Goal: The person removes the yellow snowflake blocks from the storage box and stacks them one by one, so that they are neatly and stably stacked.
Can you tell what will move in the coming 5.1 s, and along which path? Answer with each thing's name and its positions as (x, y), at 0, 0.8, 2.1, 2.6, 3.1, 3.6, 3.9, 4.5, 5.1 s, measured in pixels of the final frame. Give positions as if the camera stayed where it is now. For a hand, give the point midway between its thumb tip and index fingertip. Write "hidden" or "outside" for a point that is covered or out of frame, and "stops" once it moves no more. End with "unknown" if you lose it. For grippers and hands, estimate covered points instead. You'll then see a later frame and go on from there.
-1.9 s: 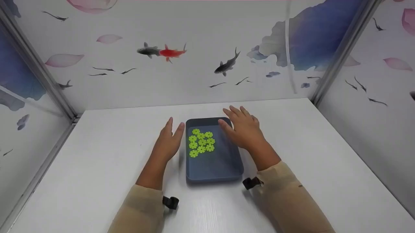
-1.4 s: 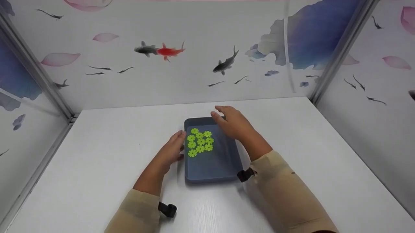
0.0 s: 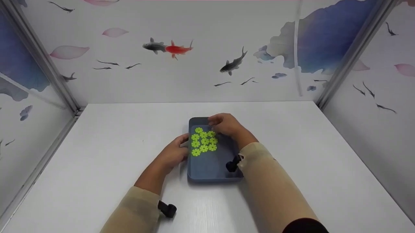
yellow snowflake block: (211, 134) (211, 134) (212, 131) (210, 126) (216, 118) (235, 119) (244, 121) (251, 127) (253, 133)
right hand: (214, 125) (215, 130) (215, 130) (214, 124) (221, 115) (240, 116) (248, 118) (255, 125) (259, 130)

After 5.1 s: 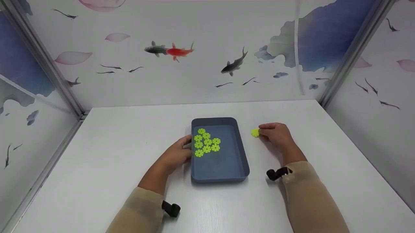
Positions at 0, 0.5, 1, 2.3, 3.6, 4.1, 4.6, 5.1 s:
right hand: (261, 130) (263, 132) (262, 130) (220, 123) (219, 140) (219, 140) (219, 139) (218, 134)

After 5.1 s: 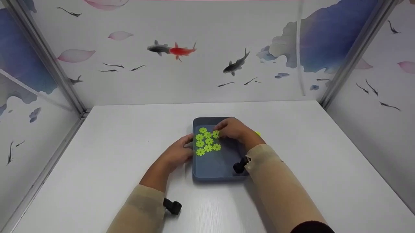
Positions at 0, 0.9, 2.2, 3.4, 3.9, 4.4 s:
yellow snowflake block: (216, 134) (233, 120) (258, 132) stops
right hand: (220, 133) (238, 118) (264, 131) (264, 133) (261, 125) (244, 120)

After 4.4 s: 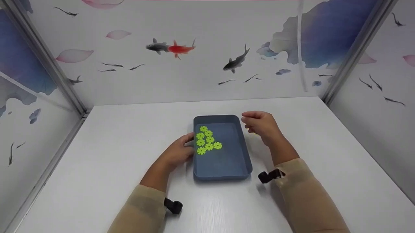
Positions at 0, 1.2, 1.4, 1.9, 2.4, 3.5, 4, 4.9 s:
yellow snowflake block: (218, 146) (218, 146) (218, 146) (218, 145) (218, 145) (227, 126) (247, 125) (259, 129)
right hand: (244, 118) (218, 139) (219, 141) (222, 145) (222, 146) (231, 124) (251, 123) (265, 127)

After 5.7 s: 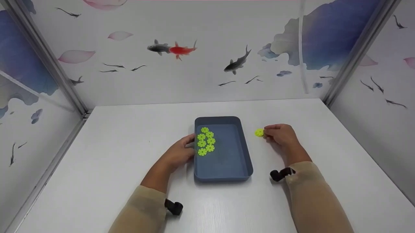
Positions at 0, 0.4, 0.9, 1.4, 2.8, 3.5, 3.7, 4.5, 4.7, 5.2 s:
right hand: (267, 131) (267, 131) (266, 127) (247, 118) (214, 126) (214, 132) stops

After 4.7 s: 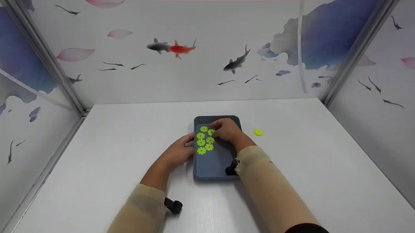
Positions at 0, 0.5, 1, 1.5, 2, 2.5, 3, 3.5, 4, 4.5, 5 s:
yellow snowflake block: (211, 132) (211, 131) (210, 126) (216, 112) (233, 109) (254, 114) (257, 122) (260, 128) (260, 131) stops
right hand: (215, 131) (214, 131) (213, 124) (220, 110) (237, 107) (259, 112) (263, 120) (266, 127) stops

